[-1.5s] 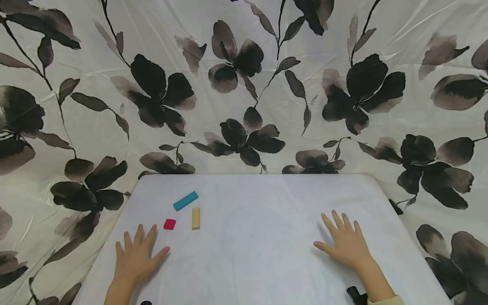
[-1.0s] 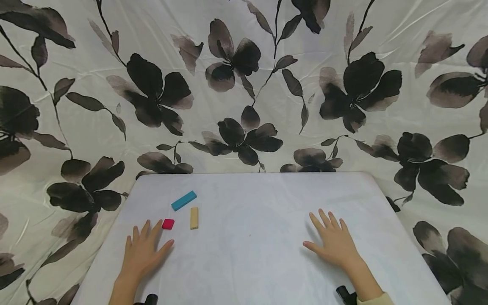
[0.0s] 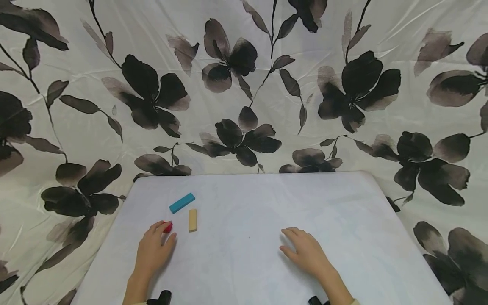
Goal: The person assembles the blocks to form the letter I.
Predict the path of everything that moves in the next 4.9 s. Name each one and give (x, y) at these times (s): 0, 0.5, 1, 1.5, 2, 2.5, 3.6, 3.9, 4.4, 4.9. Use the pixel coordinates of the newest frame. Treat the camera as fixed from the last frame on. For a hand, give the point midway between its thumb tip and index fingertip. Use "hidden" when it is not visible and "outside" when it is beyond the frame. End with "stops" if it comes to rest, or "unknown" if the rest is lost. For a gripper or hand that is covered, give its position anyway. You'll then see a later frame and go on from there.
left hand: (167, 226) (165, 215) (165, 207) (171, 205) (178, 205) (182, 203) (184, 202) (181, 200) stops
right hand: (273, 237) (261, 238) (251, 234) (247, 234) (246, 229) (244, 226) (242, 223) (239, 222) (245, 218) (251, 215)

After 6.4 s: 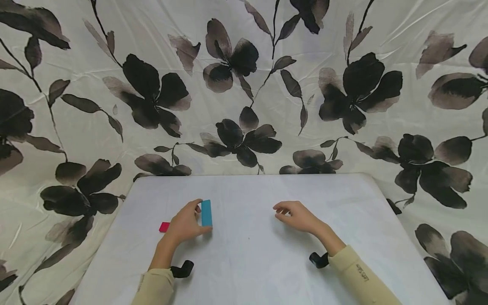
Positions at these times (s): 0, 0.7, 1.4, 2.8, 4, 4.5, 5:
blue rectangular block: (207, 213) (217, 218) (226, 224) (245, 223) (256, 221) (260, 221) (261, 221)
left hand: (201, 213) (212, 218) (221, 223) (239, 221) (250, 220) (254, 219) (254, 219)
right hand: (267, 211) (276, 215) (282, 220) (284, 222) (289, 220) (300, 216) (301, 217)

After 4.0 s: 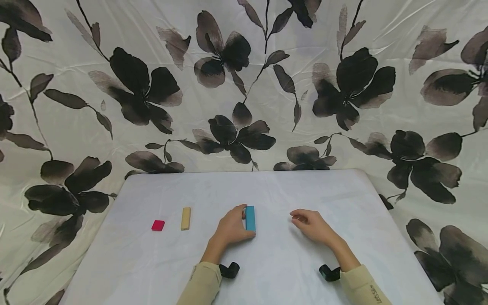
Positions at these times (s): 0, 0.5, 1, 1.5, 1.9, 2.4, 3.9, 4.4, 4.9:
right hand: (283, 217) (293, 213) (294, 214) (278, 215) (268, 216) (259, 216) (249, 215) stops

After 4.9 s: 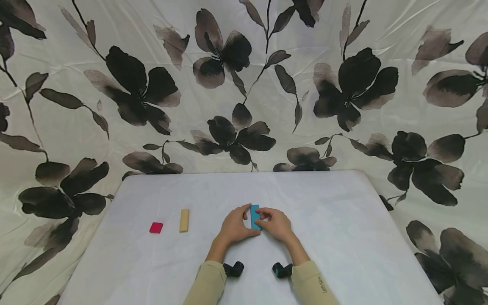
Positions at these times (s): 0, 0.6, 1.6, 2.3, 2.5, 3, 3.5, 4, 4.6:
left hand: (248, 216) (246, 214) (220, 220) (189, 220) (180, 219) (177, 220) (177, 219) (180, 218) (183, 219)

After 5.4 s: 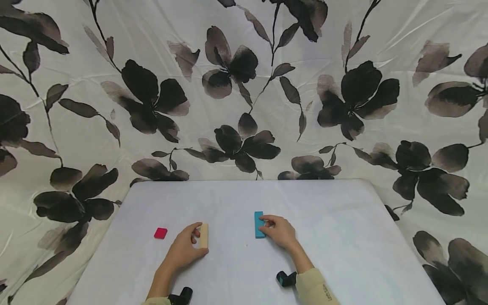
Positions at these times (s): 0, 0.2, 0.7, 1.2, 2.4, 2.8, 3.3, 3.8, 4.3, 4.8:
tan wooden block: (204, 236) (207, 238) (221, 242) (233, 246) (251, 249) (253, 250) (255, 250) (257, 250) stops
left hand: (200, 235) (203, 237) (216, 242) (227, 244) (245, 248) (248, 248) (249, 248) (251, 249) stops

